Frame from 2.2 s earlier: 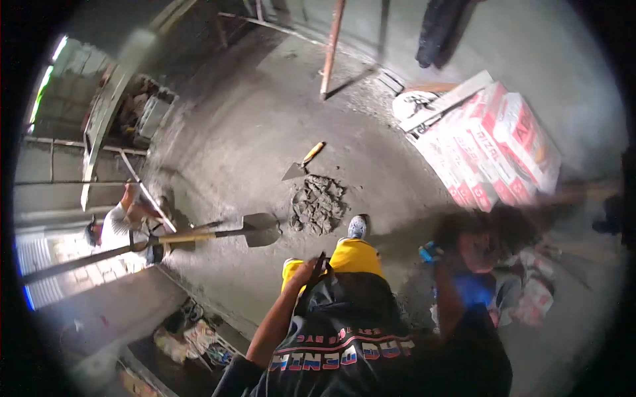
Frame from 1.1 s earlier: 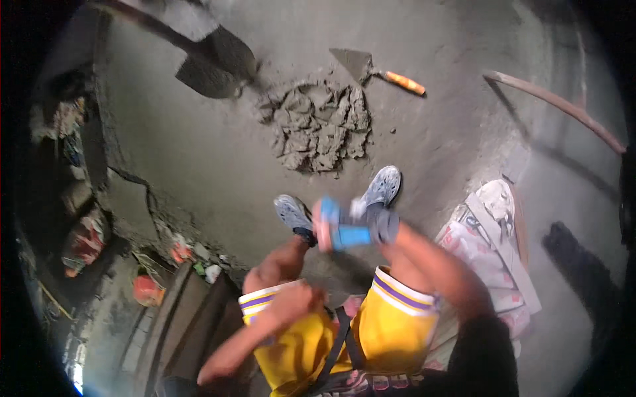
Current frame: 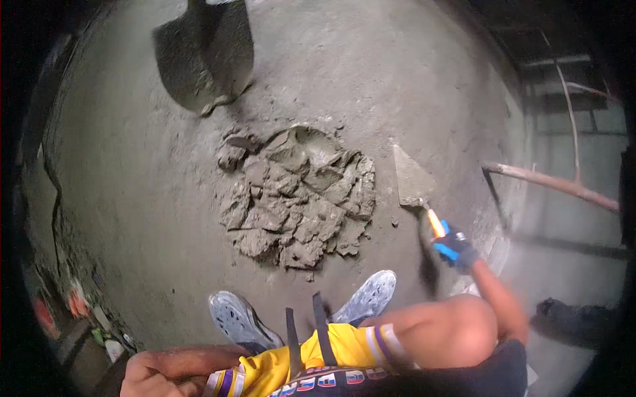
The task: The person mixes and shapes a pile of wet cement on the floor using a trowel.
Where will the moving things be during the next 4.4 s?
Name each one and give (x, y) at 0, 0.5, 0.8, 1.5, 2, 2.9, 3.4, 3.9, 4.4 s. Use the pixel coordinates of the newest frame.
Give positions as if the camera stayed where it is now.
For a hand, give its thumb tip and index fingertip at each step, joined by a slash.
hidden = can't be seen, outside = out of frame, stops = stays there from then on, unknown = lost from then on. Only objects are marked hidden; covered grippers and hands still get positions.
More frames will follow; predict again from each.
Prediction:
steel trowel with orange handle: (419, 197) (354, 214) (358, 218) (352, 189) (399, 200) (416, 163) (365, 69) (367, 79) (322, 137)
left hand: outside/(191, 382) (196, 394)/(180, 366) (180, 372)/(165, 351) outside/(292, 373) outside/(247, 367) (273, 374)/(250, 343) outside/(210, 371) outside/(235, 368) (277, 377)/(282, 344)
right hand: (430, 241)/(437, 235) (378, 260)/(381, 245) (405, 261)/(402, 248) (371, 229)/(374, 219) (414, 243)/(422, 234) (451, 205)/(448, 196) (384, 101)/(384, 99) (385, 106)/(386, 103) (354, 180)/(355, 167)

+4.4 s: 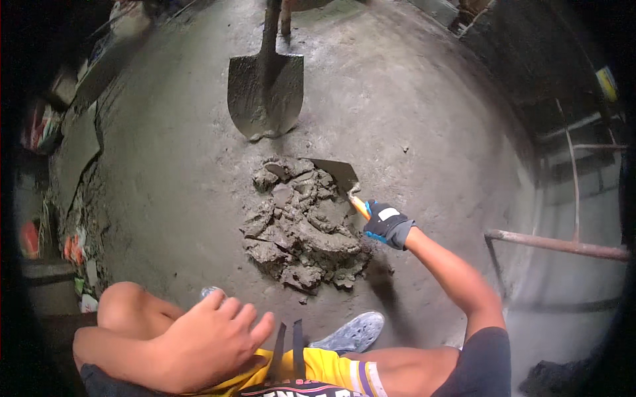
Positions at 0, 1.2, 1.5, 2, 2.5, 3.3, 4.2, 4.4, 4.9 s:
steel trowel with orange handle: (346, 184) (335, 165) (322, 170) (388, 169) (331, 148) (328, 161) (386, 164) (311, 183) (334, 246)
left hand: (248, 349)/(265, 319) (217, 363)/(214, 325) (219, 349)/(224, 314) (222, 354)/(227, 317) (216, 372)/(200, 327) (210, 362)/(206, 320) (200, 346)/(223, 318) (219, 360)/(219, 317) (213, 336)/(230, 295)
right hand: (365, 222)/(368, 212) (368, 186)/(370, 182) (359, 204)/(357, 197) (417, 214)/(422, 207) (347, 175)/(348, 169) (365, 181)/(364, 178) (419, 198)/(418, 191) (354, 203)/(356, 201) (387, 266)/(386, 260)

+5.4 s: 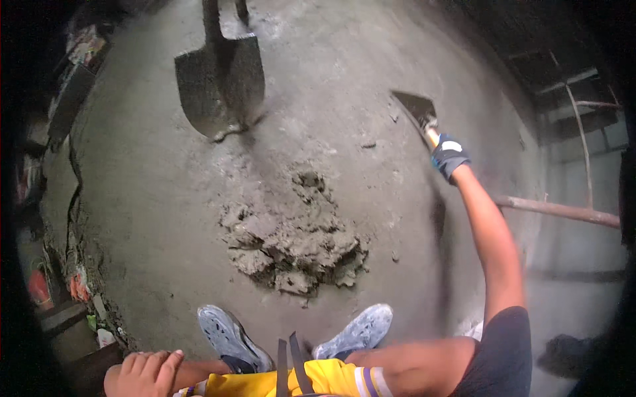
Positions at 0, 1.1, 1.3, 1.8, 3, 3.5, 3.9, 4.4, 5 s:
steel trowel with orange handle: (422, 116) (387, 154) (377, 156) stops
left hand: (193, 396)/(175, 352) (204, 386)/(189, 335) (208, 385)/(194, 336) (197, 378)/(193, 337) (208, 375)/(200, 335) (212, 372)/(207, 330) (199, 368)/(202, 326) (197, 366)/(201, 325) (203, 366)/(202, 325)
right hand: (434, 146)/(435, 144) (407, 194)/(409, 188) (399, 198)/(401, 192) (404, 186)/(409, 184) (405, 185)/(408, 182) (403, 186)/(407, 183) (397, 182)/(402, 181) (395, 178)/(401, 179) (395, 177)/(404, 180)

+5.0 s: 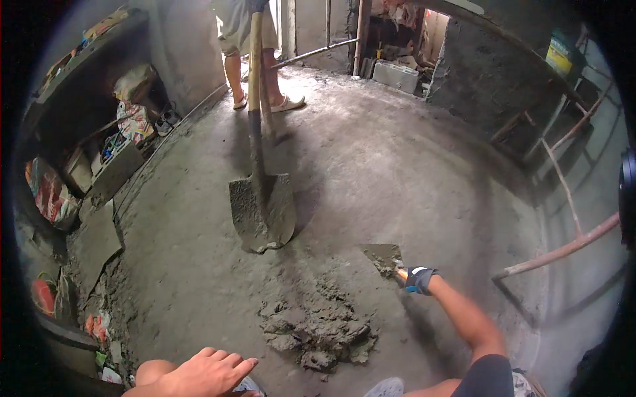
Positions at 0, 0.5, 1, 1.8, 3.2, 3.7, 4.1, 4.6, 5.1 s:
steel trowel with orange handle: (388, 261) (386, 267) (365, 267) (398, 324) (331, 307) (387, 314) (434, 351) (327, 320) (420, 328)
left hand: (244, 387)/(251, 360) outside/(253, 365) (251, 395)/(251, 369) (221, 396)/(243, 376) outside/(241, 374) outside/(240, 370) (210, 391)/(219, 364) (240, 378)/(247, 347) unknown
right hand: (399, 277)/(408, 279) (398, 278)/(409, 277) (386, 291)/(385, 284) (427, 355)/(422, 349) (349, 308)/(363, 304) (440, 341)/(441, 331) (433, 395)/(438, 391) (363, 351)/(361, 340) (404, 393)/(408, 394)

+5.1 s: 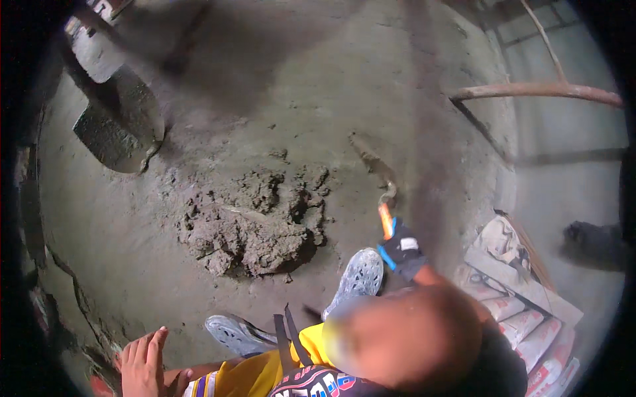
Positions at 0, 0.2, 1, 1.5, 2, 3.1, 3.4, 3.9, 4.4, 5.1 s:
steel trowel with orange handle: (383, 181) (332, 206) (312, 200) (344, 90) (394, 162) (266, 274) (324, 305) (316, 299) (339, 313) (294, 308)
right hand: (389, 285)/(395, 283) (395, 351)/(396, 347) (359, 248)/(359, 229) (365, 140)/(368, 127) (421, 232)/(429, 217) (221, 279)/(221, 285) (272, 336)/(283, 334) (277, 333)/(285, 334) (288, 332)/(291, 335) (265, 340)/(268, 347)

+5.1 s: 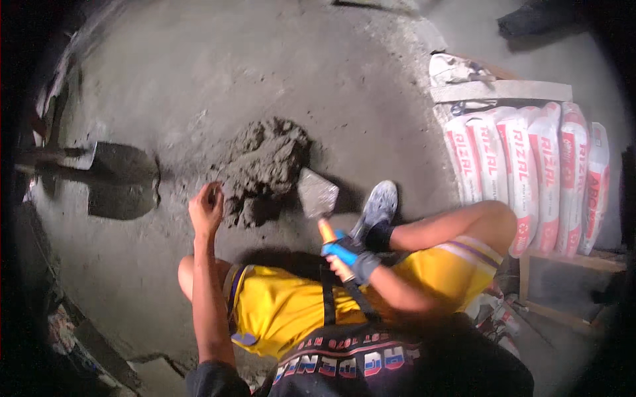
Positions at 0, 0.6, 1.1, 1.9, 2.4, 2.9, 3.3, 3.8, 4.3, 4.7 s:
steel trowel with orange handle: (320, 205) (356, 152) (325, 152) (301, 198) (261, 229) (290, 237) (284, 229) (284, 160) (267, 223) (294, 202)
left hand: (215, 192)/(215, 186) (328, 267)/(309, 238) (368, 279)/(348, 286) (379, 291)/(363, 268) (316, 335)/(334, 340) (313, 329)/(329, 335) (304, 325)/(320, 330) (309, 317)/(324, 325) (319, 317)/(338, 324) (324, 316)/(342, 325)
right hand: (320, 248)/(327, 254) (385, 189)/(391, 186) (353, 171)/(350, 169) (346, 193)/(338, 184) (319, 226)/(316, 207) (327, 215)/(315, 205) (310, 217)/(317, 201) (315, 166)/(329, 162) (294, 216)/(306, 205) (324, 195)/(332, 187)

